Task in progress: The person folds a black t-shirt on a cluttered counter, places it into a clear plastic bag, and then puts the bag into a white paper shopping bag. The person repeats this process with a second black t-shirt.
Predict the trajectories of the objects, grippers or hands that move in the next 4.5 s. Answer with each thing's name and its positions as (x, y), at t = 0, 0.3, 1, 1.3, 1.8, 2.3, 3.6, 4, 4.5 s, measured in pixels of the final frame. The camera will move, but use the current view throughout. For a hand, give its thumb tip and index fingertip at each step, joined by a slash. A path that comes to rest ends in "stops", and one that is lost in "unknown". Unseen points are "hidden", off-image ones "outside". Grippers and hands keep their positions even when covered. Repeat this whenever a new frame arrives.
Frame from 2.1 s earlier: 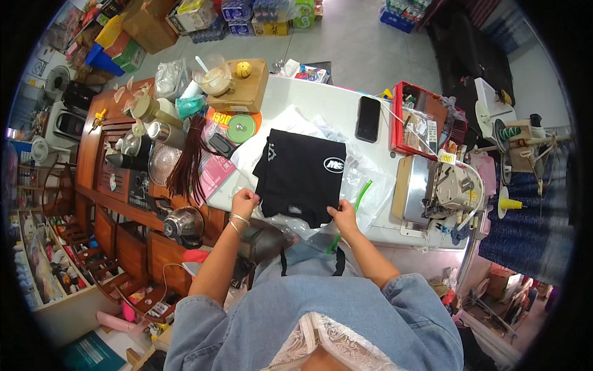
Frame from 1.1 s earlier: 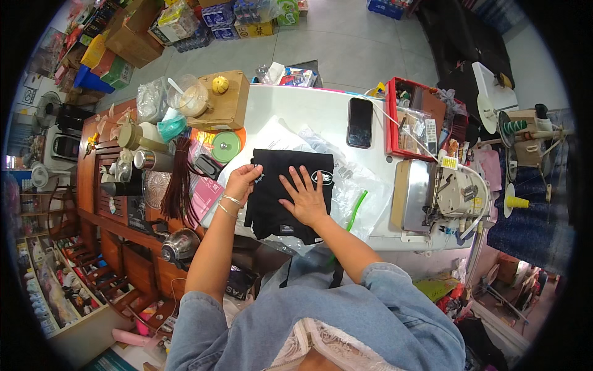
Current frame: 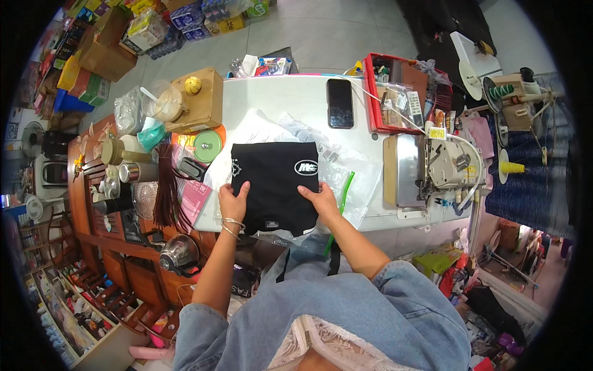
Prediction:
black t-shirt with oval white logo: (274, 187) (274, 189) (306, 184) (393, 188) (388, 235) (353, 218) (332, 199) (334, 178) (330, 192)
clear plastic bag with green zipper: (329, 190) (329, 190) (329, 190) (329, 190) (279, 198) (259, 200) (254, 233) (254, 233) (259, 234)
left hand: (248, 184)/(228, 185) (247, 188)/(242, 191) (250, 192)/(261, 187) (339, 225)/(333, 208) (321, 209)/(323, 209) (296, 203)/(294, 197) (322, 230)/(313, 220) (358, 218)/(354, 198) (298, 220)/(285, 209)
right hand: (300, 188)/(308, 183) (290, 197)/(290, 183) (337, 205)/(321, 173) (413, 220)/(410, 178) (402, 259)/(398, 229) (378, 235)/(363, 211) (359, 196)/(346, 185) (339, 199)/(341, 175) (363, 206)/(341, 195)

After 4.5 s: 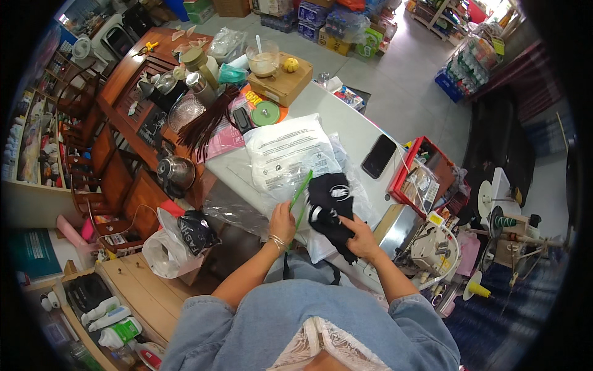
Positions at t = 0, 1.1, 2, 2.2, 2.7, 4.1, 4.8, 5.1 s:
black t-shirt with oval white logo: (332, 209) (300, 183) (276, 145) (271, 151) (276, 154) (272, 150) (271, 163) (252, 188)
clear plastic bag with green zipper: (258, 199) (292, 188) (278, 168) (276, 173) (281, 174) (268, 169) (258, 186) (223, 212)
left hand: (290, 216)/(287, 200) (335, 223)/(342, 211) (273, 218)/(272, 230) (267, 223)/(269, 234) (264, 232)/(264, 240) (275, 188)/(269, 165) (247, 190)/(247, 183) (234, 221)/(226, 220)
right hand: (348, 237)/(339, 217) (306, 212)/(315, 189) (272, 164)/(290, 144) (275, 178)/(282, 161) (285, 239)/(285, 230) (271, 172)/(274, 152) (297, 156)/(293, 152) (277, 186)/(273, 170)

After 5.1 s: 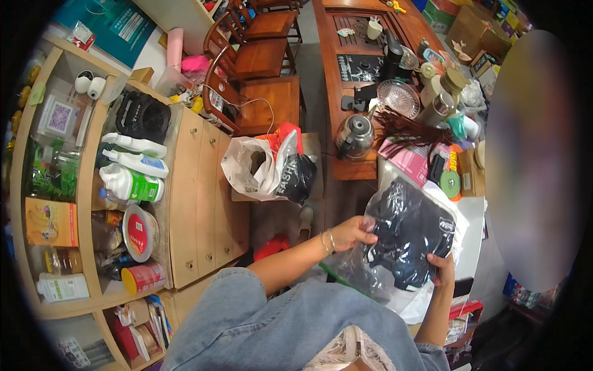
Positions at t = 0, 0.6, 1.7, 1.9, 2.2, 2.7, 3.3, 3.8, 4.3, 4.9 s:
black t-shirt with oval white logo: (410, 234) (334, 193) (252, 141) (221, 132) (233, 160) (251, 166) (268, 169) (236, 158) stops
clear plastic bag with green zipper: (397, 241) (338, 201) (267, 152) (235, 142) (249, 172) (269, 178) (288, 181) (269, 170) (259, 171) (252, 171)
white paper shopping bag: (250, 167) (250, 167) (236, 157) (233, 164) (240, 171) (244, 162) (240, 152) (225, 150) stops
left hand: (376, 241)/(368, 230) (260, 186)/(246, 189) (254, 167)/(256, 163) (247, 175)/(242, 171) (246, 203)/(249, 203) (244, 178)/(245, 184) (239, 178)/(242, 182) (263, 208)/(260, 189) (270, 204)/(255, 191) (256, 197)/(267, 198)
right hand: (428, 257)/(430, 238) (363, 225)/(361, 204) (279, 156)/(275, 139) (249, 144)/(244, 129) (251, 156)/(255, 152) (261, 162)/(261, 159) (259, 183)/(254, 176) (287, 131)/(270, 127) (269, 149)/(254, 151) (248, 143)/(243, 133)

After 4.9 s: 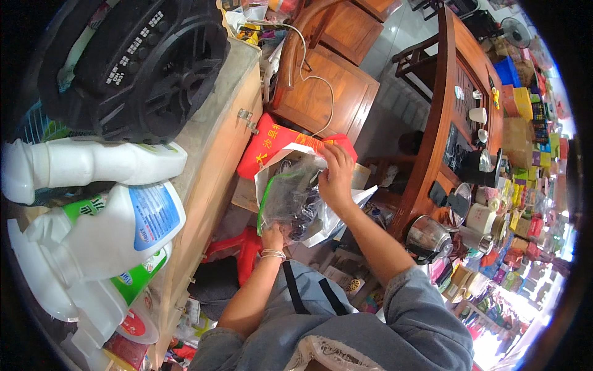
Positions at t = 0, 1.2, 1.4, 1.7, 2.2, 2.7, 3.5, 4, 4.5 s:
black t-shirt with oval white logo: (298, 202) (307, 186) (310, 188) (316, 192) (306, 202) stops
clear plastic bag with green zipper: (292, 197) (298, 189) (299, 190) (305, 195) (297, 198) (298, 199) stops
white paper shopping bag: (295, 193) (341, 183) stops
left hand: (274, 219)/(286, 225) (289, 208)/(283, 192) (286, 205)/(281, 191) (289, 209)/(280, 201) (280, 161)/(273, 156) (281, 164)/(275, 162) (282, 163)/(280, 160) (284, 157)/(281, 158) (284, 166)/(280, 166)
right hand: (316, 170)/(318, 151) (284, 202)/(277, 189) (284, 201)/(277, 190) (289, 197)/(284, 187) (291, 162)/(289, 152) (290, 157)/(289, 154) (290, 158)/(289, 155) (293, 154)/(293, 151) (297, 152)/(296, 149)

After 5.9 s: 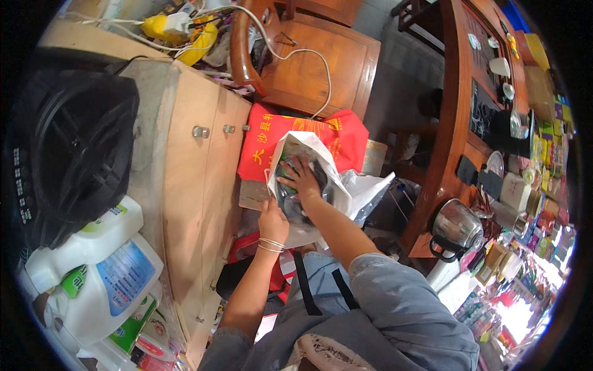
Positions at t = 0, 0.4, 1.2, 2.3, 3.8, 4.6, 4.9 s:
clear plastic bag with green zipper: (298, 187) (300, 180) (313, 196) stops
white paper shopping bag: (306, 185) (299, 188) (316, 215) stops
frosted plastic bag with FASHION lettering: (367, 195) (367, 195) (394, 248) outside (433, 365) (424, 337) (425, 323)
black t-shirt with white lettering: (369, 204) (369, 204) (381, 235) outside (425, 369) (430, 332) (440, 362)
left hand: (277, 212)/(274, 199) (268, 208)/(255, 193) (364, 218)/(361, 216) outside outside (448, 306)/(439, 304) (456, 293)/(445, 288)
right hand: (295, 195)/(279, 179) (287, 200)/(283, 188) (356, 273)/(355, 269) (444, 370)/(454, 370) (428, 349)/(430, 341) (428, 332)/(432, 325) (438, 360)/(443, 349)

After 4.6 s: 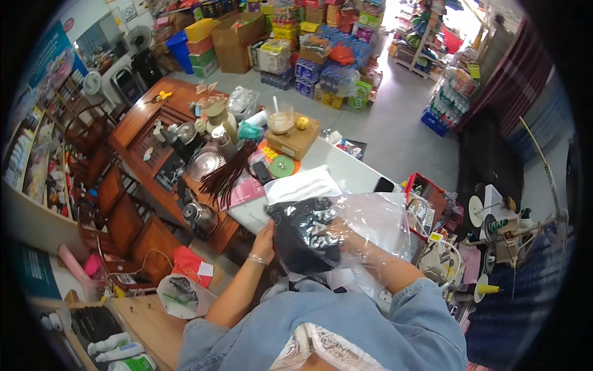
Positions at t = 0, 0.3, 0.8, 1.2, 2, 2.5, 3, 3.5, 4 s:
frosted plastic bag with FASHION lettering: (335, 234) (328, 228) (266, 195) (262, 189) stops
black t-shirt with white lettering: (306, 236) (330, 227) (401, 208) (336, 220) (335, 229) (328, 232) (328, 233) (341, 230) (359, 207)
left hand: (270, 219)/(283, 222) (262, 209)/(267, 216) (211, 167)/(209, 174) (282, 190)/(280, 187) (321, 233)/(316, 207) (317, 217)/(309, 211) (306, 247)/(307, 238) (308, 243)/(301, 232) (338, 163)/(340, 145)
right hand: (316, 234)/(312, 227) (344, 223)/(341, 212) (415, 212)/(413, 202) (322, 259)/(321, 238) (356, 255)/(373, 244) (330, 293)/(326, 282) (335, 265)/(347, 246) (346, 256)/(345, 226) (383, 187)/(406, 159)

